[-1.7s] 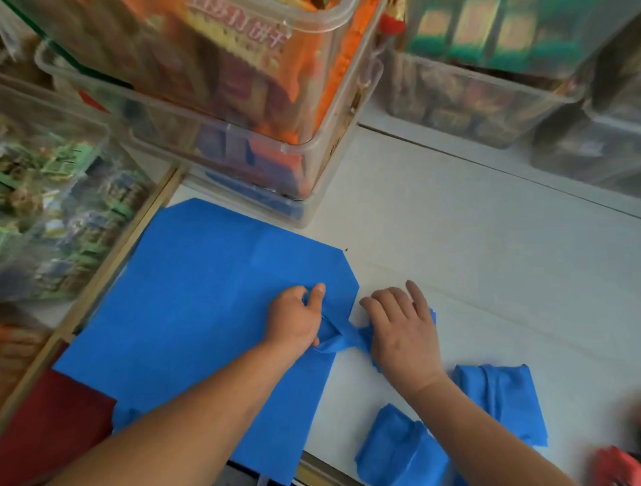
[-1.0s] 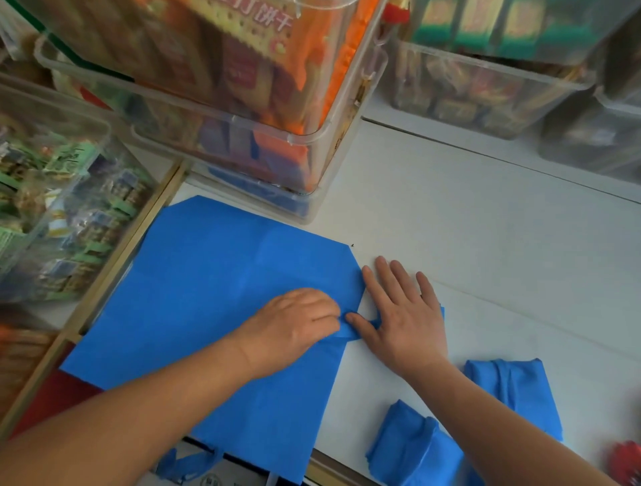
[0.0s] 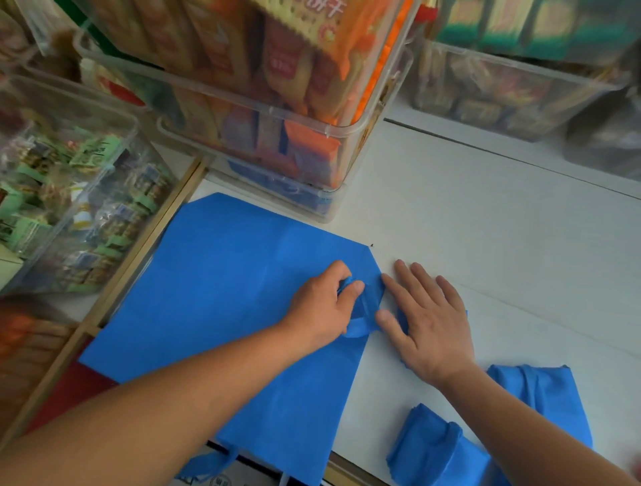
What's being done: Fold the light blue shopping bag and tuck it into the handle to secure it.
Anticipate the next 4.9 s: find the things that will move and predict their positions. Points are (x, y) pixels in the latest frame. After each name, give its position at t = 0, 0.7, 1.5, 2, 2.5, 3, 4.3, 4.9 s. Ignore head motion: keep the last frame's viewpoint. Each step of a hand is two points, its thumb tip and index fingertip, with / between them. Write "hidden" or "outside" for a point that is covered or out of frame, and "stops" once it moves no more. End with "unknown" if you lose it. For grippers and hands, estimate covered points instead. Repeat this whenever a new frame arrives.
light blue shopping bag: (426, 331) (422, 327) (426, 330) (450, 322) outside hidden hidden hidden
left hand: (360, 283)/(343, 291) (353, 297)/(341, 312) (358, 288)/(335, 309) (374, 292)/(361, 314) outside unknown
right hand: (383, 305)/(388, 274) (388, 314)/(389, 278) (421, 308)/(437, 279) (448, 324)/(465, 302) outside unknown

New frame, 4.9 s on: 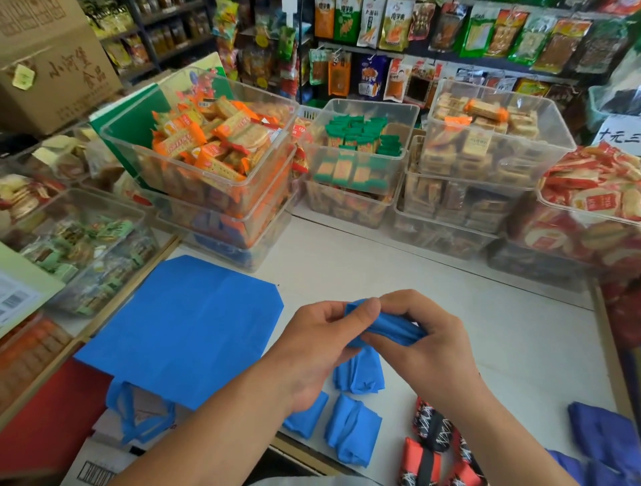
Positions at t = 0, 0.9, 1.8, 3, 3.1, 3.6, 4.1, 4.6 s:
light blue shopping bag: (384, 326) (392, 333) (396, 341) (398, 353) (389, 350) (344, 329) (305, 321) (315, 349)
left hand: (377, 305)/(381, 314) (374, 303)/(372, 316) (383, 324)/(378, 342) (375, 318)/(390, 296) (368, 316)/(378, 293) (332, 311)/(332, 292) (304, 297)/(308, 287) (316, 329)/(316, 324)
right hand: (363, 334)/(374, 313) (378, 340)/(382, 317) (398, 349)/(399, 323) (408, 331)/(404, 315) (392, 319)/(398, 307) (349, 305)/(356, 288) (319, 290)/(315, 285) (320, 320)/(327, 335)

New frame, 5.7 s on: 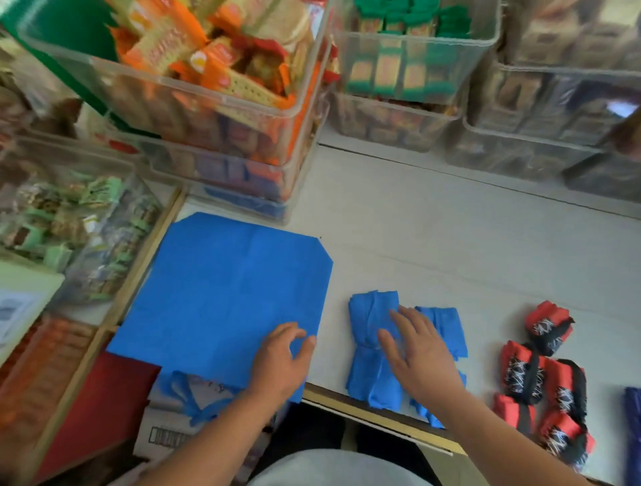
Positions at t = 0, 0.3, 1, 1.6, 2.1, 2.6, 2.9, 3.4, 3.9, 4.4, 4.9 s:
light blue shopping bag: (228, 299) (228, 299) (228, 277) (272, 288) (270, 294) (276, 291) (264, 289) (250, 329) (261, 305) (269, 304) (258, 304)
left hand: (315, 336)/(306, 336) (269, 414)/(258, 383) (160, 297)/(145, 275) (242, 405)/(229, 352) (240, 348)/(234, 326) (232, 332)/(228, 330) (206, 315)/(198, 320) (162, 387)/(140, 394) (212, 314)/(211, 287) (228, 312)/(220, 281) (230, 311)/(215, 271)
right hand: (382, 332)/(391, 315) (274, 386)/(284, 372) (284, 275)/(276, 289) (330, 251)/(334, 268) (294, 332)/(297, 307) (271, 340)/(284, 320) (246, 387)/(265, 324) (277, 354)/(292, 368) (300, 285)/(310, 288) (309, 274)/(314, 268) (255, 303)/(264, 271)

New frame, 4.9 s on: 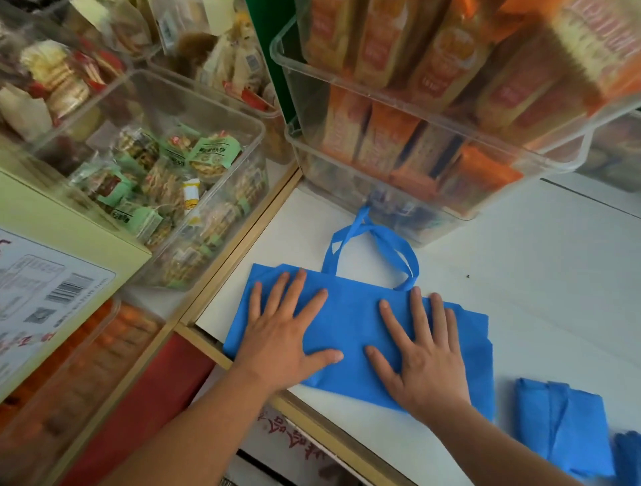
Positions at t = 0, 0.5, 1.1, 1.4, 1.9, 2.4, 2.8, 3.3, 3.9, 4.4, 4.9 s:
light blue shopping bag: (356, 339) (362, 321) (361, 317) (361, 315) (356, 314) (359, 319) (359, 323) (367, 323) (364, 334) (360, 324) (357, 323)
left hand: (339, 350)/(324, 286) (343, 325)/(318, 268) (311, 364)/(315, 300) (297, 367)/(299, 352) (283, 298)/(262, 271) (264, 278)/(254, 281) (255, 290)/(247, 292) (298, 375)/(304, 333) (292, 334)/(276, 340) (291, 304)/(277, 297) (291, 300)/(271, 297)
right hand: (372, 347)/(388, 303) (411, 315)/(422, 280) (390, 330)/(383, 296) (360, 366)/(356, 320) (358, 344)/(358, 306) (335, 345)/(349, 293) (335, 347)/(347, 294) (370, 374)/(372, 327) (407, 379)/(414, 373) (454, 318)/(456, 308) (435, 301)/(442, 291)

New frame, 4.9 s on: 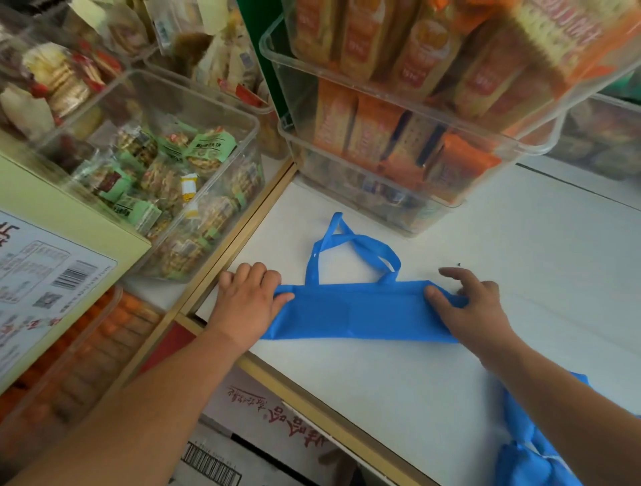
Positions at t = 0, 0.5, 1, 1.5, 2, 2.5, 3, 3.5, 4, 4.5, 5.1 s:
light blue shopping bag: (351, 311) (383, 300) (619, 301) (588, 282) (588, 282) (584, 279) (583, 270) (639, 279) (620, 276) (623, 265) (590, 261)
left hand: (287, 290)/(268, 288) (299, 283)/(282, 292) (514, 275)/(499, 267) (515, 247)/(501, 243) (517, 250)/(496, 251) (511, 277)/(503, 267) (540, 217)/(529, 193) outside (631, 317)/(638, 304) (620, 299)/(610, 269) (548, 289)/(576, 271)
right hand: (426, 288)/(433, 279) (467, 268)/(466, 279) outside (621, 282)/(618, 257) (634, 260)/(636, 264) (624, 254)/outside (612, 311)/(608, 301) outside outside outside (613, 248)/(620, 222)

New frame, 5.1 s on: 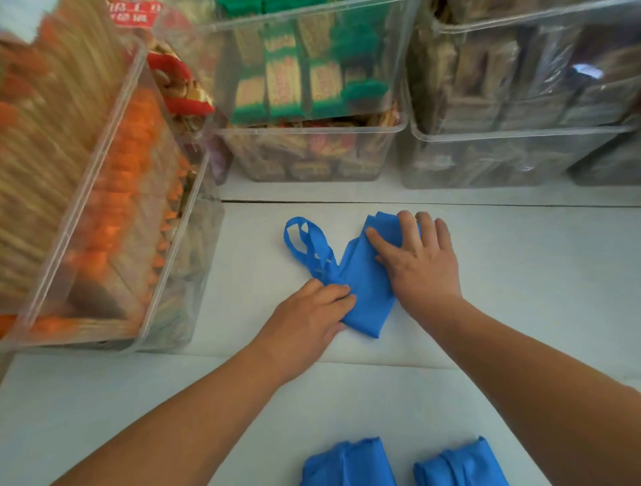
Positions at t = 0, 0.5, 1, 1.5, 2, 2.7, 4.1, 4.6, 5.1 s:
light blue shopping bag: (367, 281) (380, 285) (372, 278) (377, 284) (398, 294) hidden hidden hidden hidden
left hand: (341, 331)/(353, 302) (363, 317)/(362, 323) (361, 250)/(361, 242) (374, 280)/(362, 244) (390, 296)/(384, 249) unknown
right hand: (385, 255)/(378, 228) (391, 253)/(373, 256) (391, 267)/(395, 237) (387, 266)/(401, 241) (400, 260)/(403, 274) unknown

